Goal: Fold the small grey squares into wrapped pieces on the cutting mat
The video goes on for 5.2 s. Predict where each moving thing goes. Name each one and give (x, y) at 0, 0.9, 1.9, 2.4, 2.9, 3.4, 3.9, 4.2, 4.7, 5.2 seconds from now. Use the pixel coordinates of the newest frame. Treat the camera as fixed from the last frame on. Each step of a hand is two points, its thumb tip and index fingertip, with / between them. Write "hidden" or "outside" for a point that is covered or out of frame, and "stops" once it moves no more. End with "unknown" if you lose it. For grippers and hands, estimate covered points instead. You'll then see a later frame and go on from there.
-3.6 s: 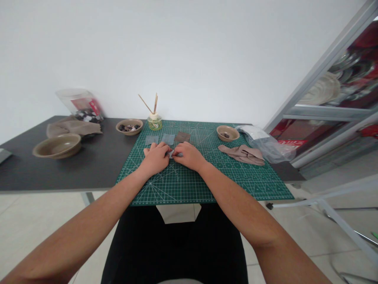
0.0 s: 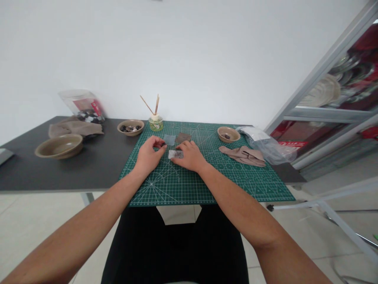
light grey square sheet: (175, 155) (175, 153) (179, 148) (179, 148) (178, 148) (169, 146) (168, 144) (169, 144) stops
right hand: (171, 160)/(176, 150) (173, 158)/(174, 148) (176, 151)/(176, 146) (177, 151)/(177, 149) (178, 150)/(175, 149) (173, 152)/(165, 146) (171, 152)/(163, 143) (173, 152)/(166, 142) stops

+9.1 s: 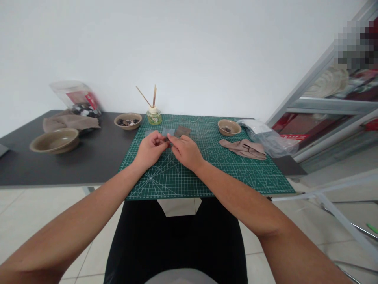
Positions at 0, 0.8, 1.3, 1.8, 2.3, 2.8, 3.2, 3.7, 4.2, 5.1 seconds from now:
light grey square sheet: (169, 138) (176, 136) (177, 135) (177, 139) stops
left hand: (170, 144)/(163, 143) (172, 142)/(169, 137) (174, 143)/(168, 140) stops
right hand: (173, 145)/(166, 135) (179, 139)/(174, 134) (177, 137)/(177, 136) (174, 144)/(173, 141) (172, 144)/(173, 143) stops

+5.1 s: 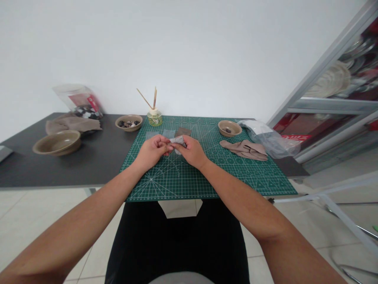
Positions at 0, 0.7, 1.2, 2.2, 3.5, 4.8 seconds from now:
light grey square sheet: (178, 142) (179, 141) (178, 141) (178, 144) (181, 146) (181, 149)
left hand: (175, 148)/(169, 143) (172, 143)/(170, 141) (173, 147)/(167, 139) (175, 149)/(166, 144) (172, 143)/(169, 139) (174, 151)/(174, 149)
right hand: (171, 144)/(173, 145) (173, 142)/(179, 145) (173, 143)/(176, 145) (172, 144)/(176, 147) (177, 144)/(176, 138) (177, 142)/(180, 139)

